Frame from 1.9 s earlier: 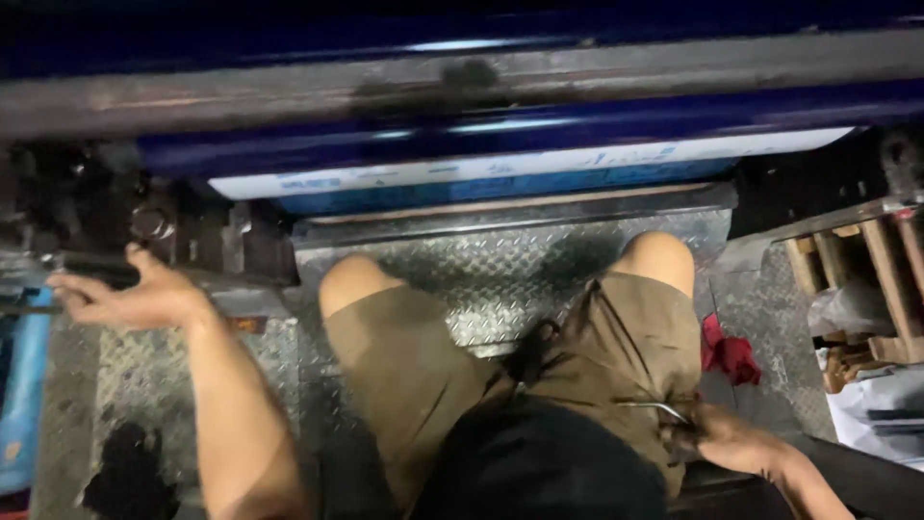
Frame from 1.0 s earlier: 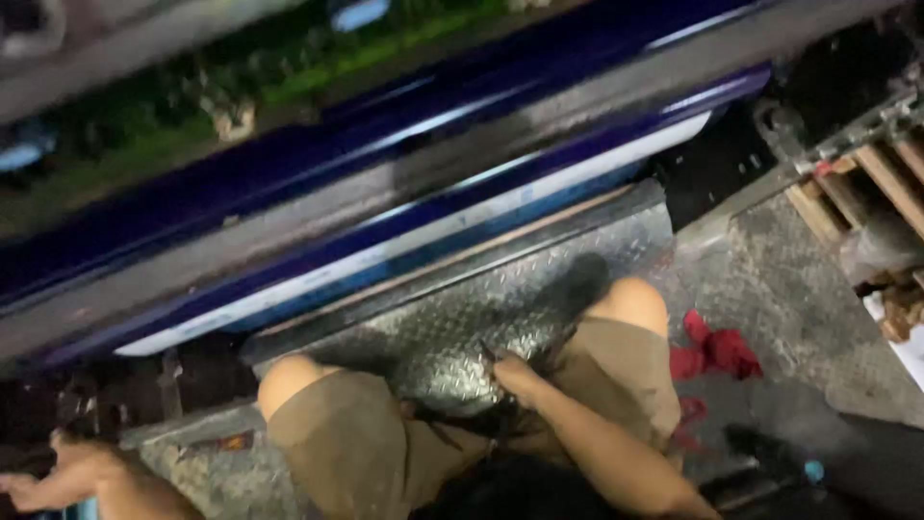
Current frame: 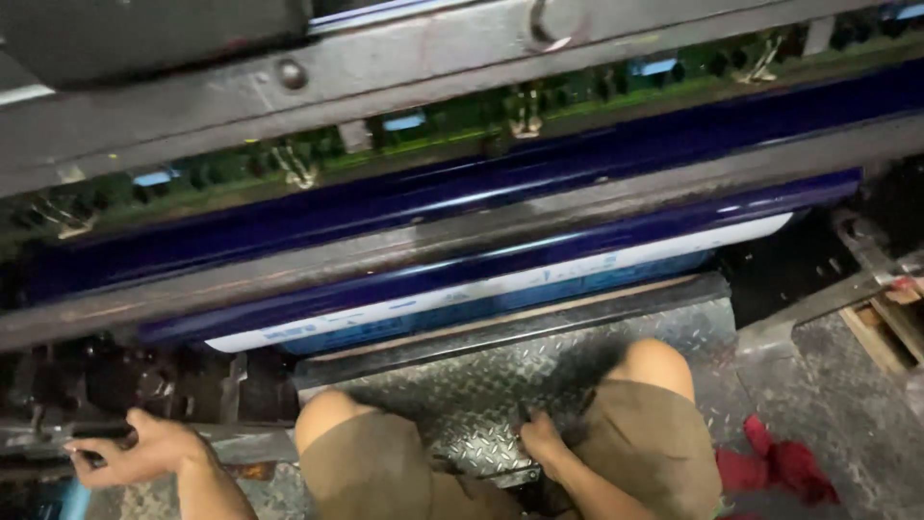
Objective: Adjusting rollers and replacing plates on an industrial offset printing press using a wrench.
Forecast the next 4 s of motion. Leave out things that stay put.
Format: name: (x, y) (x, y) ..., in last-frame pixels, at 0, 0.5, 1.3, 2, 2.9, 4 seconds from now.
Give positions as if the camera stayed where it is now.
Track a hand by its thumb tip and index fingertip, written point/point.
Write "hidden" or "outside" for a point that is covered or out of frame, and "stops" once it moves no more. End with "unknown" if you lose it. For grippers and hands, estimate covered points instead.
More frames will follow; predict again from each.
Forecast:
bent metal wrench: (525, 415) (500, 395) (528, 403) (471, 349) (424, 353) (561, 327)
left hand: (121, 417)/(68, 447) (129, 435)/(54, 462) (121, 421)/(52, 448) (113, 424)/(51, 458) (121, 421)/(57, 453) (128, 431)/(62, 464)
right hand: (521, 424)/(514, 418) (487, 399)/(488, 383) (519, 397)/(518, 406) (487, 373)/(486, 385) (440, 381)/(434, 390) (565, 353)/(559, 369)

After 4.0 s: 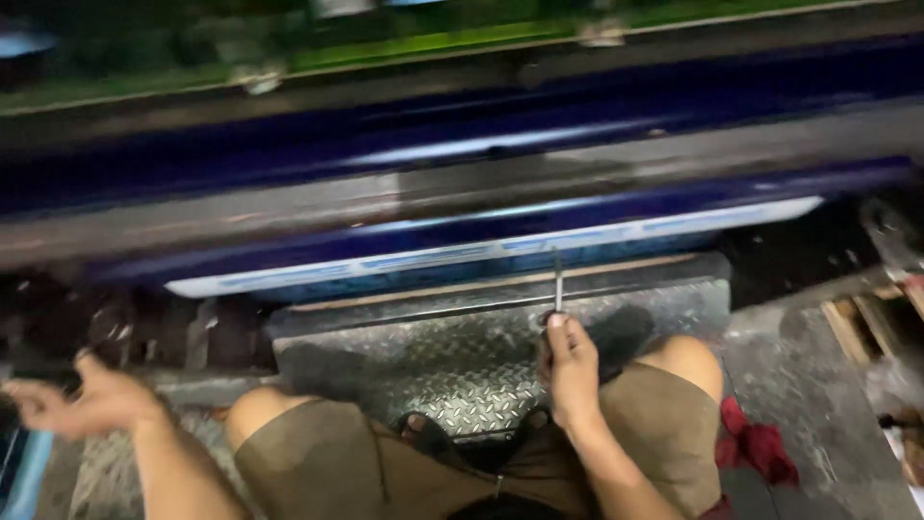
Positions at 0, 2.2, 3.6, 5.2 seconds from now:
bent metal wrench: (559, 293) (643, 263) (658, 264) (649, 263)
left hand: (91, 362)/(16, 391) (260, 374)/(246, 368) (645, 266)/(676, 266) (598, 234)/(616, 243)
right hand: (560, 319)/(552, 335) (642, 283)/(620, 289) (744, 264)/(734, 262) (753, 197)/(711, 213)

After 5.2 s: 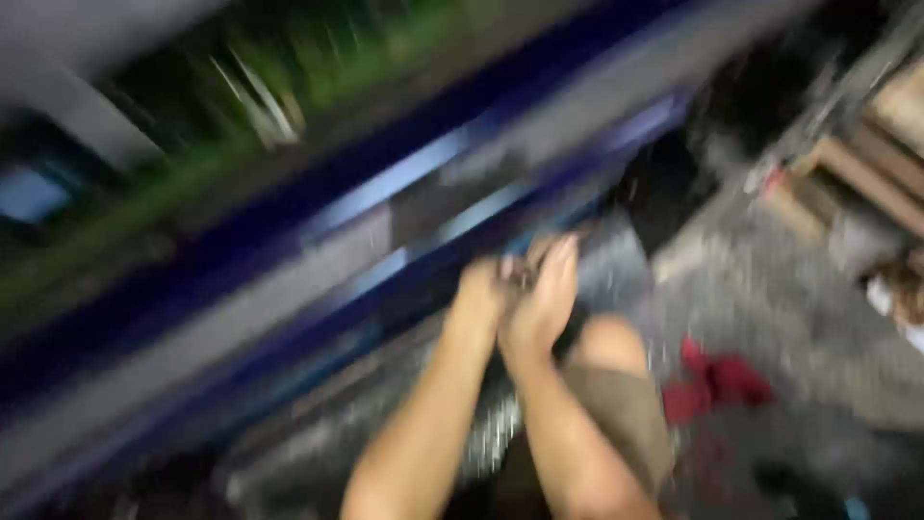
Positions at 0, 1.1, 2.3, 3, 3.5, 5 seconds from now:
bent metal wrench: (520, 277) (395, 373) (271, 423) (309, 379) (295, 394) (317, 384)
left hand: (483, 249)/(502, 253) (395, 382)/(409, 377) (297, 407)/(308, 393) (320, 381)/(327, 375) (300, 377)/(314, 368) (322, 400)/(342, 400)
right hand: (548, 212)/(523, 237) (432, 375)/(430, 387) (233, 481)/(233, 473) (330, 411)/(347, 378) (302, 419)/(304, 435) (319, 388)/(322, 411)

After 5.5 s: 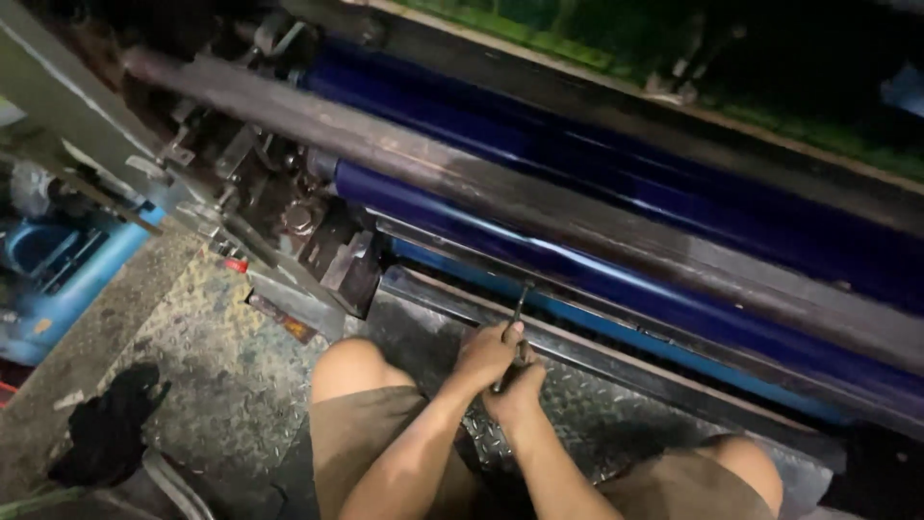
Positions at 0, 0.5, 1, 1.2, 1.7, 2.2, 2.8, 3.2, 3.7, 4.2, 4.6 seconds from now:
bent metal wrench: (513, 329) (501, 310) (510, 318) (520, 290) (507, 291) (517, 337) (515, 340) (542, 349) (601, 393) (624, 404) (642, 392)
left hand: (519, 321)/(516, 338) (506, 318)/(514, 329) (503, 289)/(512, 290) (512, 267)/(524, 271) (497, 263)/(501, 274) (392, 254)/(393, 245) (394, 262)/(400, 255) (401, 257)/(408, 251) (421, 261)/(427, 256) (433, 266)/(439, 261) (443, 272)/(450, 269)
right hand: (528, 331)/(501, 327) (547, 395)/(521, 378) (541, 342)/(553, 313) (518, 303)/(525, 277) (512, 288)/(509, 290) (503, 361)/(494, 340) (516, 343)/(524, 338) (562, 388)/(568, 380) (621, 408)/(620, 400) (631, 410)/(631, 399) (637, 406)/(635, 392)

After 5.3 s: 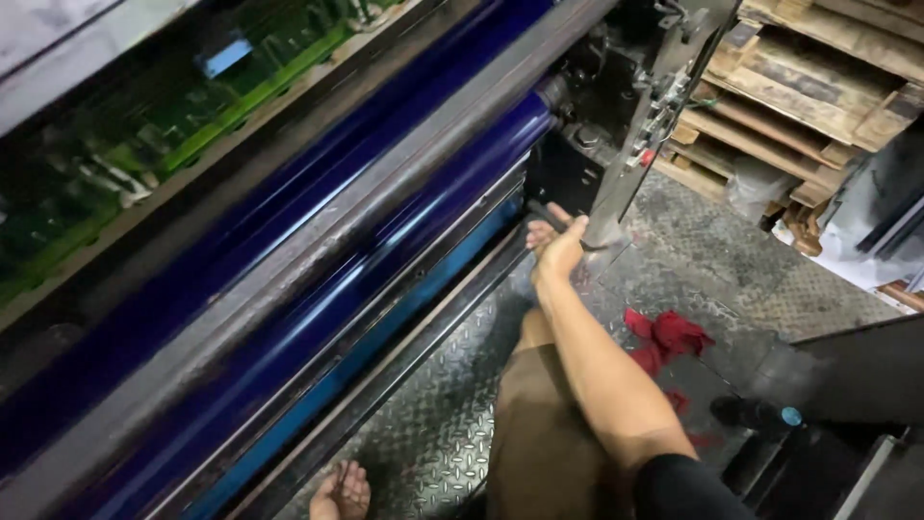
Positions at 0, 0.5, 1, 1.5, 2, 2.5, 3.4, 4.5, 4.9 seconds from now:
bent metal wrench: (556, 222) (574, 227) (592, 245) hidden hidden hidden hidden hidden hidden
small green-handled tool: hidden (648, 408) (648, 408) (648, 408) (648, 408) (616, 339) (538, 170) outside outside
left hand: (335, 468)/(345, 466) (328, 475)/(344, 466) (344, 440)/(354, 425) (358, 360)/(386, 365) (313, 361)/(328, 365) (332, 358)/(342, 359) (341, 353)/(348, 356) outside outside
right hand: (582, 215)/(544, 209) (592, 225)/(580, 201) (580, 223)/(564, 226) (577, 434)/(572, 443) (633, 408)/(634, 417) (631, 423)/(646, 418) (561, 186)/(560, 181) outside outside

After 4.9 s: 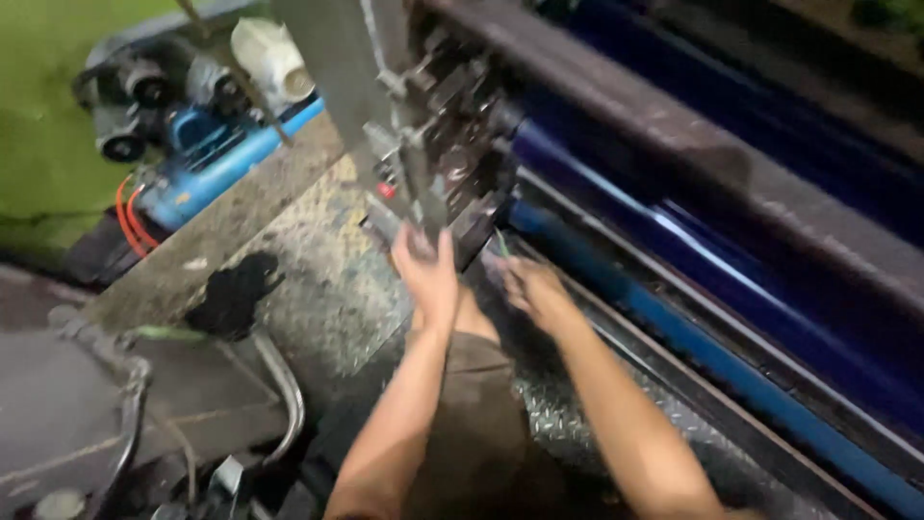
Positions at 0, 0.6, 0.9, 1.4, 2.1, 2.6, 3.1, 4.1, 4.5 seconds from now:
bent metal wrench: hidden hidden hidden hidden outside (630, 466) stops
small green-handled tool: (501, 247) outside outside hidden hidden hidden hidden hidden hidden
left hand: (445, 235)/(404, 227) (431, 180)/(361, 175) (427, 188)/(368, 171) (417, 177)/(360, 163) (415, 173)/(355, 163) (421, 197)/(352, 190) (425, 191)/(350, 185) (431, 191)/(357, 185) (430, 190)/(358, 185)
right hand: (510, 260)/(496, 270) outside outside outside (864, 507)/(874, 502) (629, 467)/(636, 444) stops

